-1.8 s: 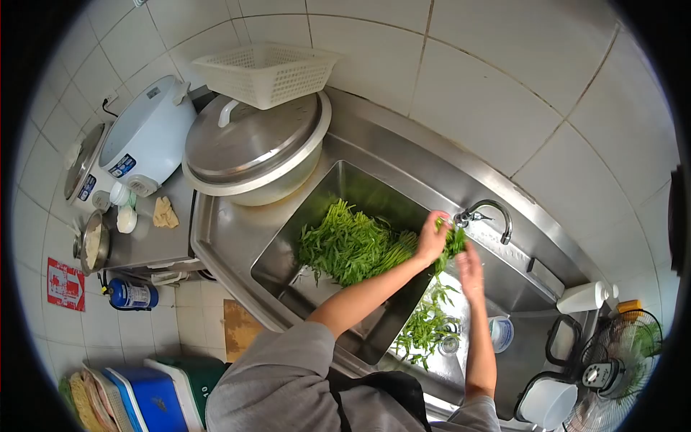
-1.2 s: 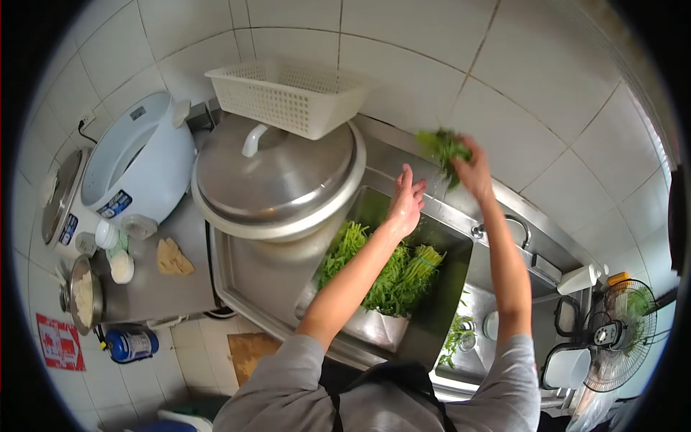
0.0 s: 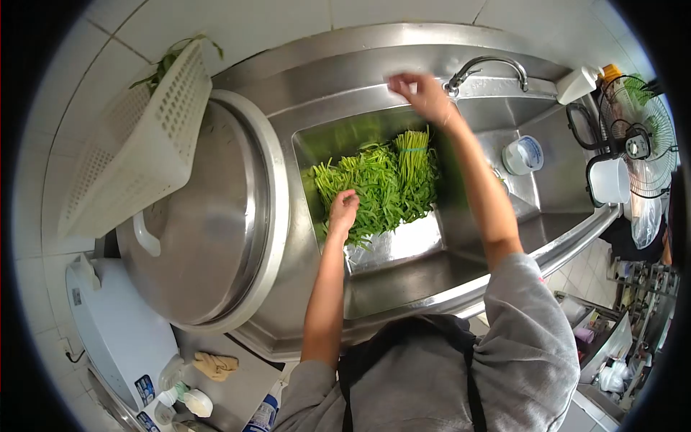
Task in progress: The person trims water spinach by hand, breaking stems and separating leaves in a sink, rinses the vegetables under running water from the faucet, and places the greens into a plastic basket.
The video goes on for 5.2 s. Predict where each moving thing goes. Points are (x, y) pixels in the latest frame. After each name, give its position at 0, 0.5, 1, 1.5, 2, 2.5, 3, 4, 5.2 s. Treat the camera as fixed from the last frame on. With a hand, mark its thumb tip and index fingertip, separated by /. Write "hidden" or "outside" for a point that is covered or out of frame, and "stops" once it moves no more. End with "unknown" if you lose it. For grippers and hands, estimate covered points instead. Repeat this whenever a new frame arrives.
bunch of long water spinach stems: (361, 188) (361, 188) (361, 188) (339, 194) (359, 186) (451, 151) (525, 163) (526, 178) (527, 183)
left hand: (356, 197)/(352, 192) (344, 220)/(342, 217) (353, 240)/(352, 244) (360, 246)/(356, 243) (339, 193)/(334, 187) (458, 132)/(448, 129) (524, 152)/(516, 151) (499, 155)/(496, 158) (534, 181)/(526, 181)
right hand: (388, 90)/(386, 85) (375, 188)/(376, 187) (331, 190)/(343, 176) (327, 189)/(332, 177) (362, 159)/(352, 160) (475, 106)/(472, 110) (543, 144)/(540, 138) (543, 159)/(542, 164) (546, 166)/(541, 164)

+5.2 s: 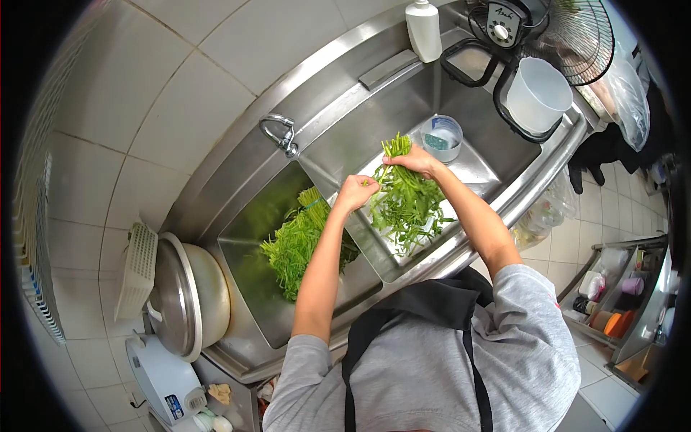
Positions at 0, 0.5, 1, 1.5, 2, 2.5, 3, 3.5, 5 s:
bunch of long water spinach stems: (404, 181) (415, 180) (407, 179) (413, 178) (417, 176) (397, 175) (396, 178) (408, 181) (416, 178)
handful of sorted water spinach stems: hidden hidden hidden hidden (355, 183) (370, 211) (365, 212) (353, 211) (352, 212)
left hand: (379, 185)/(377, 188) (364, 187)/(363, 190) (375, 175)/(371, 180) (353, 161)/(356, 164) (359, 171)/(352, 172) (391, 188)/(384, 187) (389, 194)/(383, 194) (369, 190)/(368, 195) (352, 191)/(356, 195)
right hand: (385, 160)/(388, 158) (390, 159)/(395, 160) (386, 162)/(390, 160) (393, 153)/(395, 153) (398, 159)/(398, 157) (393, 148)/(392, 149) (396, 148)/(395, 152) (381, 157)/(381, 154) (387, 149)/(392, 154)

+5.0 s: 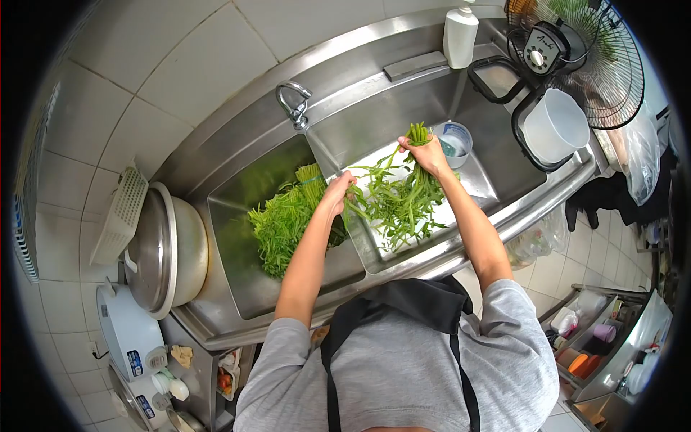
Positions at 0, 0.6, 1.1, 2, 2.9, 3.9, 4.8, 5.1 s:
bunch of long water spinach stems: (421, 176) (400, 180) (396, 179) (402, 182) (409, 179) (408, 179) (415, 174) (407, 178)
handful of sorted water spinach stems: (350, 197) (361, 185) (375, 193) (358, 190) (376, 195) (362, 190) (359, 179) (376, 183)
left hand: (354, 176)/(357, 180) (377, 173)/(371, 175) (395, 185)/(385, 184) (369, 172)/(369, 179) (403, 187)/(390, 185) (375, 175)/(376, 183) (377, 167)/(370, 164) (394, 174)/(389, 173)
right hand: (399, 141)/(403, 148) (394, 151)/(385, 144) (387, 145)/(383, 147) (377, 165)/(385, 166) (397, 151)/(399, 154) (385, 152)/(393, 158) (399, 139)/(401, 147) (395, 142)/(397, 153)

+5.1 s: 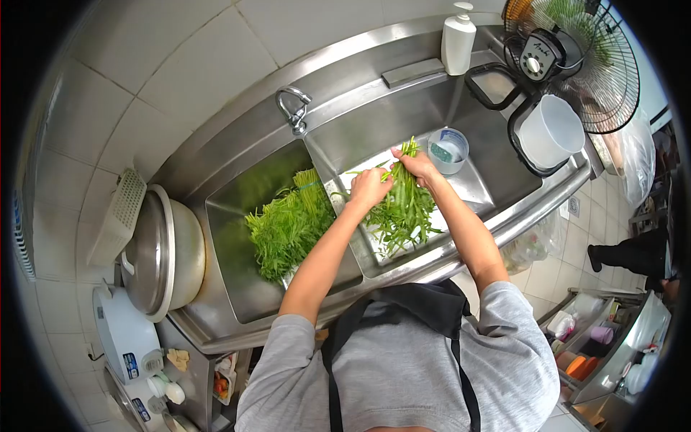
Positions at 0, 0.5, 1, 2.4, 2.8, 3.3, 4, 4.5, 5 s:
handful of sorted water spinach stems: (374, 188) (361, 192) (348, 193) (334, 180) (356, 181) (346, 181) (347, 180) (336, 192) (344, 191)
left hand: (391, 180)/(386, 178) (382, 182)/(381, 185) (352, 171)/(355, 178) (353, 165)/(351, 166) (374, 174)/(367, 172) (364, 171)/(361, 171) (365, 174)/(357, 172) (341, 165)/(345, 171) (367, 171)/(361, 175)
right hand: (393, 148)/(395, 159) (391, 155)/(396, 160) (391, 154)/(395, 157) (383, 155)/(387, 160) (377, 154)/(377, 159) (383, 159)/(377, 159) (378, 155)/(380, 160) (378, 148)/(383, 158) (386, 152)/(387, 156)

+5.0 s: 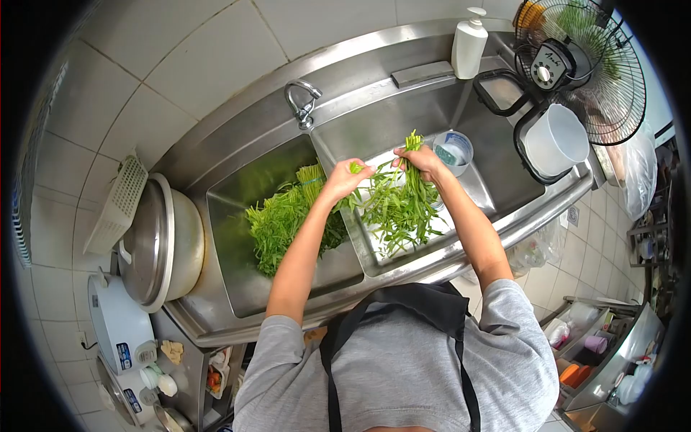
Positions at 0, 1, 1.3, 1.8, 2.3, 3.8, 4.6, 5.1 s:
handful of sorted water spinach stems: (350, 188) (357, 184) (344, 188) (363, 179) (357, 180) (350, 196) stops
left hand: (375, 169)/(368, 173) (367, 163)/(368, 170) (346, 161)/(351, 164) (383, 165)/(378, 163) (372, 159)/(372, 164) (374, 182)/(369, 183) (376, 178)/(372, 183) (374, 176)/(371, 177)
right hand: (394, 151)/(395, 155) (389, 148)/(388, 153) (400, 143)/(397, 145) (394, 143)/(388, 145) (382, 149)/(384, 155) (391, 151)/(392, 157) (381, 166)/(379, 164) (379, 164)/(381, 166)

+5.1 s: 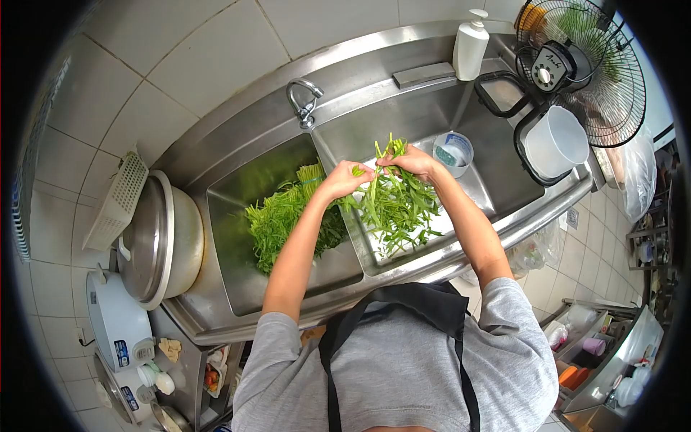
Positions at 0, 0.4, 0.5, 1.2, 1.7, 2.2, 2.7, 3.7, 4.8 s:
handful of sorted water spinach stems: (351, 191) (357, 190) (358, 190) (349, 188) (351, 185) (378, 202) (355, 205) (352, 200) (359, 203)
left hand: (375, 175)/(372, 176) (375, 171)/(376, 177) (375, 170)/(377, 178) (369, 158)/(364, 166) (372, 165)/(365, 164) (402, 196)/(392, 197) (382, 188)/(376, 188) (366, 173)/(367, 181) (383, 180)/(379, 181)
right hand: (380, 163)/(382, 165) (381, 154)/(385, 161) (382, 153)/(387, 160) (385, 154)/(385, 153) (386, 156)/(389, 161) (406, 135)/(398, 145) (385, 150)/(392, 160) (377, 156)/(387, 164) (395, 149)/(391, 153)

